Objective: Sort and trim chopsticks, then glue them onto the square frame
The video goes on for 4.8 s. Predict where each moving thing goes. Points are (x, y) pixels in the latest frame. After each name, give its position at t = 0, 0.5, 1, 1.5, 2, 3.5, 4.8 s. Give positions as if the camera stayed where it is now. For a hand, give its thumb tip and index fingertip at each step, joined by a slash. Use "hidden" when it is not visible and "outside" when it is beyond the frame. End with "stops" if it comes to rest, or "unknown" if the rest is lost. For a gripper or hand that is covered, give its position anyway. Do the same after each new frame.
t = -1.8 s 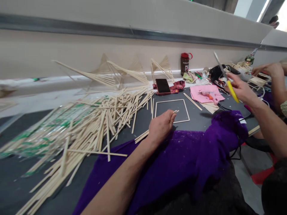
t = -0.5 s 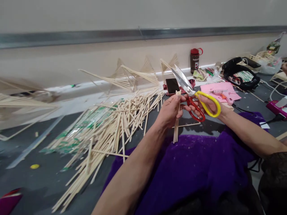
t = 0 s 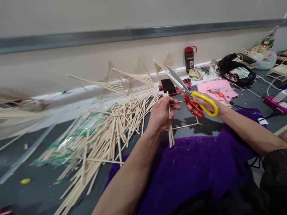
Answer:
red and yellow handled scissors: (191, 96) (214, 77) (194, 94) (192, 97) (208, 59) (180, 108) (187, 107)
small bundle of wooden chopsticks: (170, 119) (164, 122) (178, 122) (176, 123) (164, 118) (157, 107) (163, 123)
left hand: (171, 95)/(173, 102) (165, 99)/(166, 102) (184, 99)/(183, 107) (180, 97)/(181, 105) (170, 95)/(174, 103) (161, 102)/(162, 104) (174, 98)/(173, 106)
right hand: (189, 100)/(184, 98) (203, 80)/(206, 76) (186, 106)/(186, 98) (185, 106)/(186, 99) (205, 67)/(207, 60) (176, 125)/(173, 101) (191, 113)/(179, 108)

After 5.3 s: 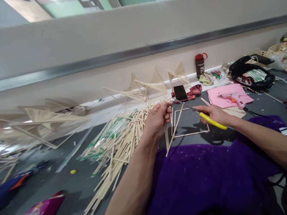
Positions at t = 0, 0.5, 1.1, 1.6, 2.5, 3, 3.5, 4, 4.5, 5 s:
small bundle of wooden chopsticks: (167, 129) (172, 116) (174, 116) (176, 116) (174, 115) (177, 117) stops
left hand: (170, 102)/(170, 105) (179, 110)/(178, 112) (178, 110)/(180, 113) (178, 111)/(180, 114) (180, 111)/(178, 112) (181, 112)/(181, 113) (181, 112)/(180, 117) (182, 111)/(182, 111) (183, 112)/(183, 112) (182, 111)/(181, 115)
right hand: (202, 119)/(192, 111) (197, 121)/(190, 114) (198, 122)/(190, 117) (198, 123)/(191, 113) (198, 119)/(192, 114) (193, 128)/(191, 112) (196, 123)/(192, 114) (196, 125)/(192, 113) (194, 128)/(191, 113) (198, 122)/(192, 115)

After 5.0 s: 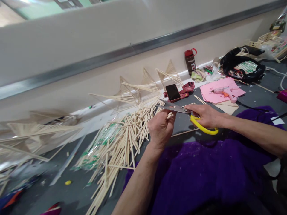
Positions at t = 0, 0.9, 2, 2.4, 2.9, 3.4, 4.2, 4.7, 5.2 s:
left hand: (172, 111)/(173, 114) (174, 111)/(176, 113) (174, 112)/(174, 124) (176, 111)/(174, 125) (173, 112)/(175, 121) (176, 112)/(177, 126) (175, 112)/(176, 124) (176, 112)/(176, 126) (174, 114)/(176, 123)
right hand: (191, 121)/(184, 113) (187, 126)/(183, 113) (188, 127)/(184, 112) (193, 120)/(185, 113) (190, 123)/(185, 112) (189, 126)/(185, 113) (188, 127)/(186, 112) (193, 120)/(186, 113) (190, 125)/(187, 114)

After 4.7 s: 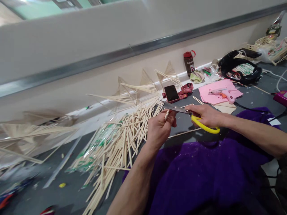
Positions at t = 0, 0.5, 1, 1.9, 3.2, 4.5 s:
small bundle of wooden chopsticks: (166, 118) (166, 118) (165, 118) (167, 118) (165, 134) hidden
left hand: (174, 113)/(175, 127) (172, 114)/(174, 124) (175, 112)/(176, 124) (173, 114)/(174, 123) (179, 114)/(178, 116) unknown
right hand: (191, 120)/(184, 114) (188, 126)/(185, 115) (191, 122)/(185, 116) (188, 126)/(185, 116) (190, 126)/(188, 120) unknown

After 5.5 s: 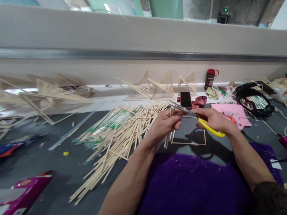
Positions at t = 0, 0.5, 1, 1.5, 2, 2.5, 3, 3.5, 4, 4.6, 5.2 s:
red and yellow handled scissors: (197, 117) (196, 118) (195, 118) (194, 117) (194, 117) (199, 109) (198, 108) (211, 102) (242, 117) (259, 131) (260, 132)
small bundle of wooden chopsticks: (169, 128) (169, 125) (170, 124) (173, 120) (174, 120) (166, 126) (170, 118) (170, 122) (173, 124) (181, 125) (174, 120)
left hand: (184, 115)/(183, 120) (183, 116)/(184, 118) (184, 115)/(179, 126) (182, 114)/(182, 119) (181, 115)/(179, 125) (177, 105)/(178, 106) (165, 99)/(170, 102) (168, 102)/(172, 108) (174, 104)/(179, 111) (186, 110)/(185, 116) (171, 102)/(177, 110)
right hand: (197, 124)/(189, 116) (192, 130)/(189, 119) (193, 126)/(187, 118) (193, 125)/(189, 118) (192, 126)/(188, 117) (194, 116)/(193, 112) (193, 113)/(194, 110) (204, 107)/(208, 102) (240, 121)/(241, 114) (261, 135)/(261, 127) (255, 127)/(254, 120)

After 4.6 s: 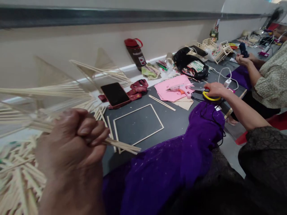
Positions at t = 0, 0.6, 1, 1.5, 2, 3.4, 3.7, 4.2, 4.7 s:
small bundle of wooden chopsticks: (85, 135) (72, 134) (86, 133) (110, 122) (109, 124) (115, 115) (115, 115) (115, 115) (119, 114)
left hand: (84, 110)/(81, 119) (37, 112)/(50, 119) (70, 111)/(98, 114) (114, 110)/(127, 117) (118, 110)/(124, 120) (124, 113)/(131, 112) (124, 113)/(131, 114) (118, 111)/(127, 113) (125, 111)/(131, 113)
right hand: (207, 95)/(205, 88) (197, 91)/(196, 85) (100, 120)/(105, 119) (109, 115)/(99, 114) (94, 117)/(108, 119) (96, 104)/(118, 108) (100, 104)/(82, 99) (105, 105)/(87, 89) (107, 108)/(108, 109)

